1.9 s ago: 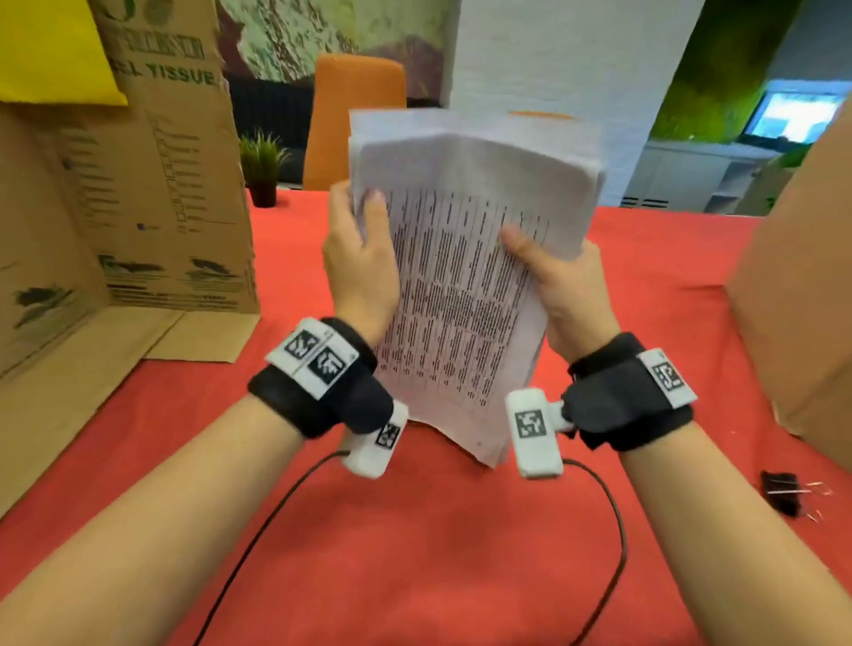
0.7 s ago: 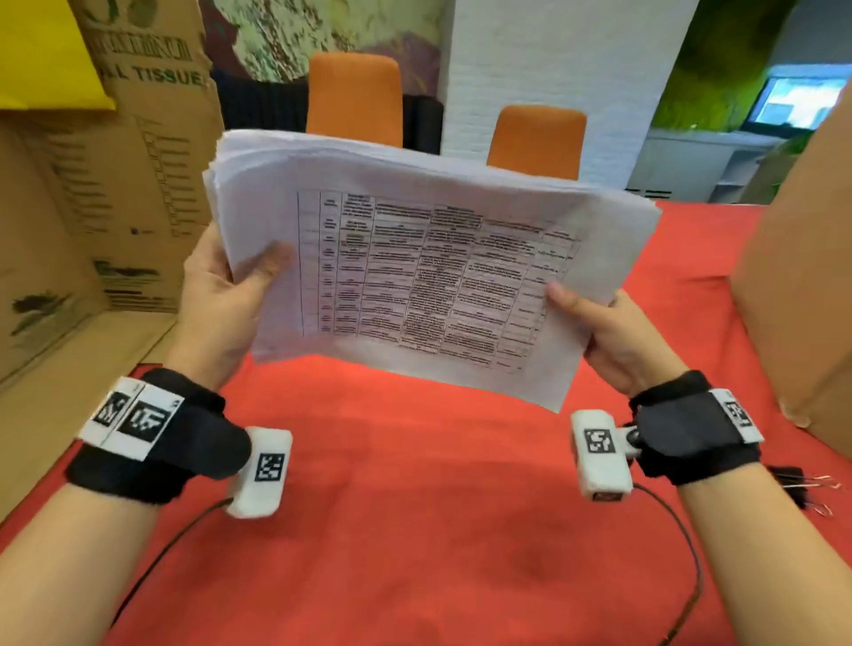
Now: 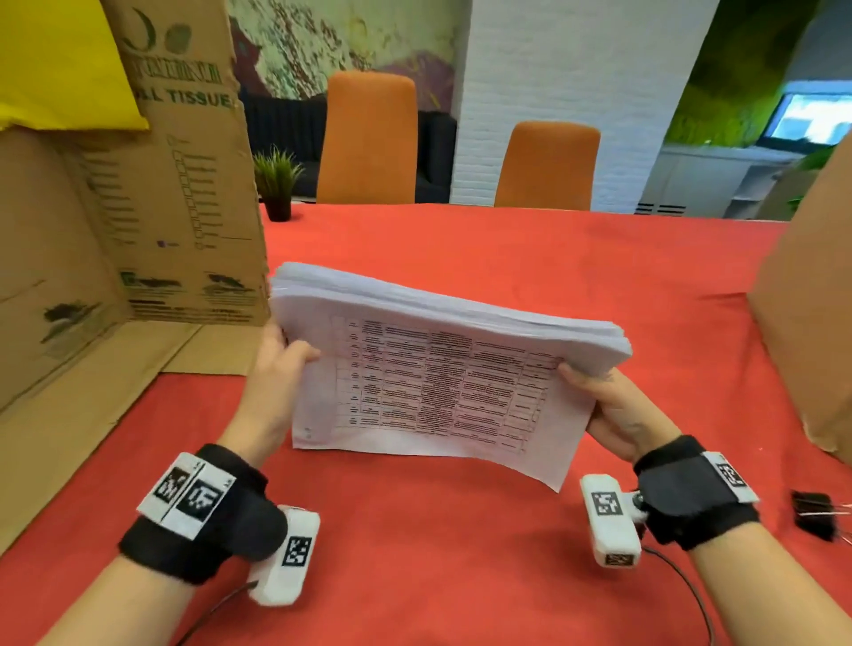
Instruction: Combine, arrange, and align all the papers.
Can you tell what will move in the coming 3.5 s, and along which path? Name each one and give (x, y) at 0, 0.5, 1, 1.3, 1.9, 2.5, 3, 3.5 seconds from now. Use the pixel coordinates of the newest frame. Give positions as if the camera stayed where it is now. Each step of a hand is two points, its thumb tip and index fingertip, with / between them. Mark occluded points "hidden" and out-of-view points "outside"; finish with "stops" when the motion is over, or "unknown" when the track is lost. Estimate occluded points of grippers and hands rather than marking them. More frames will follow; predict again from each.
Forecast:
stack of printed papers: (442, 380) (452, 389) (444, 393) (451, 409) (452, 408) (457, 398) (459, 395) (466, 401)
left hand: (303, 346)/(296, 302) (298, 355)/(296, 297) (275, 347)/(266, 332) (264, 328)/(285, 310) (292, 289)/(299, 284) (316, 321)/(317, 324) (340, 373)/(330, 352) (332, 309)/(334, 295)
right hand: (560, 368)/(539, 347) (580, 384)/(563, 364) (582, 372)/(556, 358) (575, 363)/(561, 355) (574, 358)/(560, 351) (568, 346)/(556, 341) (569, 349)/(559, 341) (590, 286)/(587, 291)

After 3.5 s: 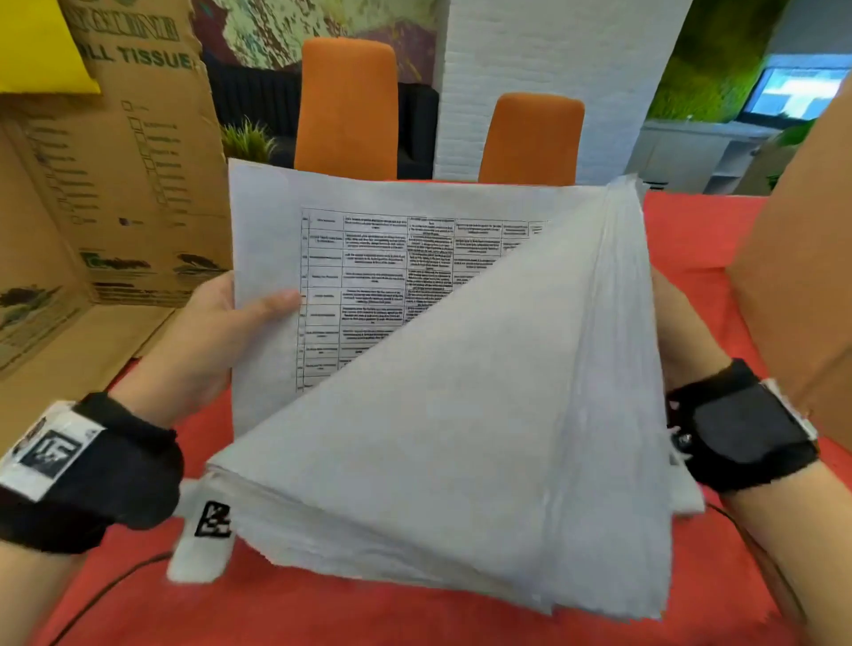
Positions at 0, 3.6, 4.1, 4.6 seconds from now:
stack of printed papers: (453, 380) (465, 368) (479, 416) (489, 301)
left hand: (310, 286)/(312, 272) (353, 312)/(365, 315) (391, 374)/(362, 382) (353, 302)/(349, 272)
right hand: (579, 258)/(576, 263) (622, 334)/(581, 365) (593, 393)/(598, 398) (595, 336)/(589, 303)

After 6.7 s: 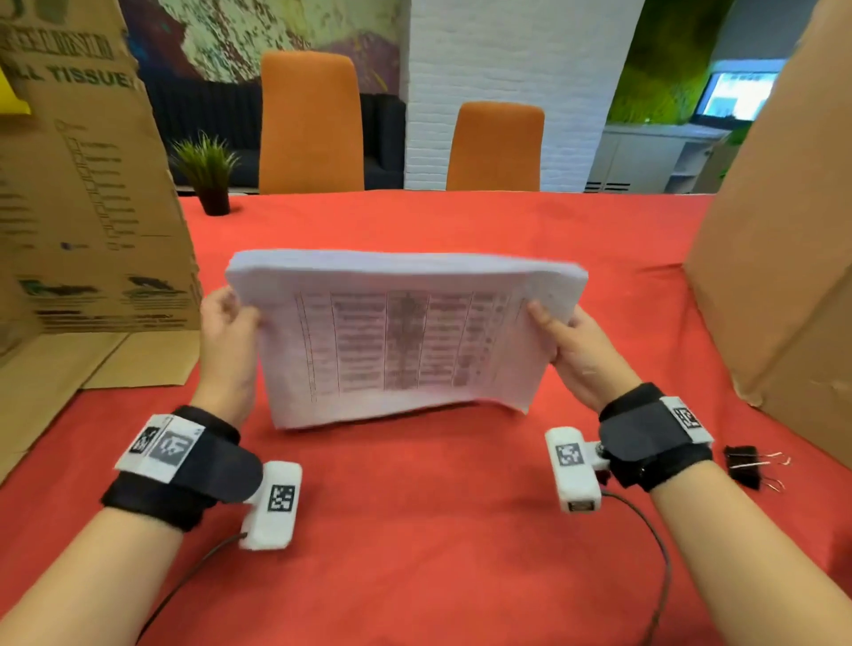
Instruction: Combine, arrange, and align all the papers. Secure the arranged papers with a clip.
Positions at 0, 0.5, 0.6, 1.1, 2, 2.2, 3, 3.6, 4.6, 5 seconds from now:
stack of printed papers: (403, 340) (420, 350) (421, 350) (427, 351) (422, 302) (410, 223) (421, 455) (409, 467) (410, 478) (410, 478)
black binder clip: (744, 466) (744, 466) (744, 466) (744, 466) (744, 466) (744, 466) (747, 471) (399, 316) (381, 369) (372, 360)
left hand: (265, 321)/(261, 290) (292, 334)/(287, 296) (282, 332)/(269, 288) (292, 310)/(302, 307) (342, 267)/(349, 234) (316, 199)/(287, 159) (380, 403)/(370, 403) (377, 410)/(372, 410) (387, 382)/(386, 369) (381, 375)/(373, 363)
right hand: (530, 310)/(515, 292) (545, 331)/(517, 315) (548, 328)/(517, 314) (527, 324)/(516, 312) (467, 285)/(466, 260) (478, 227)/(479, 203) (719, 446)/(747, 459) (418, 317)/(407, 307) (407, 324)/(393, 352) (415, 324)/(396, 355)

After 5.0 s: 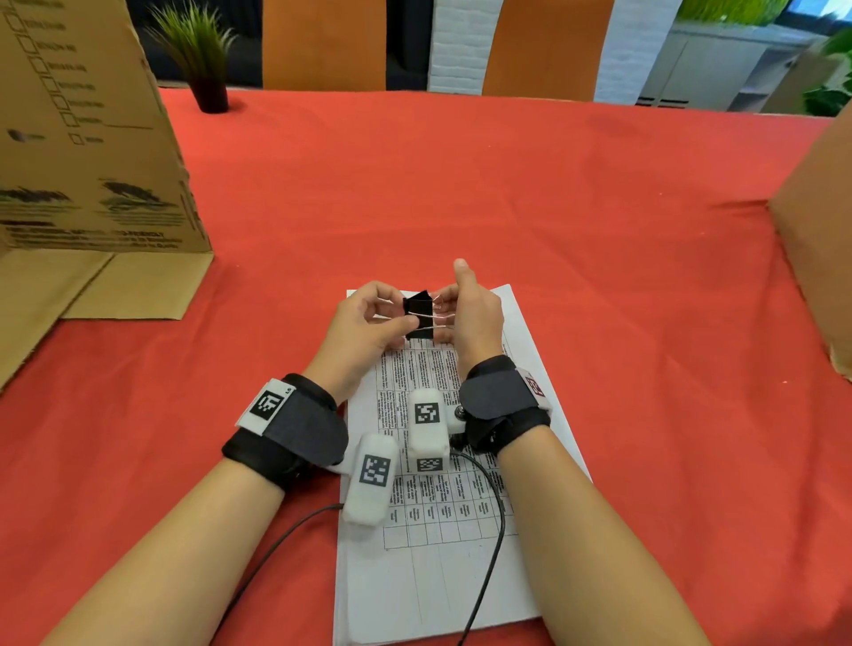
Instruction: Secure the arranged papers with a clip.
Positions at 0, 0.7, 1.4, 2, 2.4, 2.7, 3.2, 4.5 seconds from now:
stack of printed papers: (449, 450) (449, 450) (449, 450) (443, 443) (444, 428) (460, 426) (459, 424) (466, 390)
black binder clip: (419, 316) (427, 322) (455, 316) (454, 319) (470, 296) (479, 246) (469, 239) (467, 185)
left hand: (414, 323)/(406, 308) (423, 330)/(413, 311) (371, 280)/(327, 266) (394, 311)/(405, 321) (392, 298)/(406, 294) (409, 292)/(416, 282) (409, 286)/(413, 278) (382, 214)/(382, 199)
right hand: (458, 261)/(433, 299) (456, 267)/(435, 301) (482, 278)/(460, 307) (479, 290)/(456, 307) (526, 222)/(519, 277) (482, 140)/(506, 196) (467, 125)/(495, 184) (542, 277)/(526, 268)

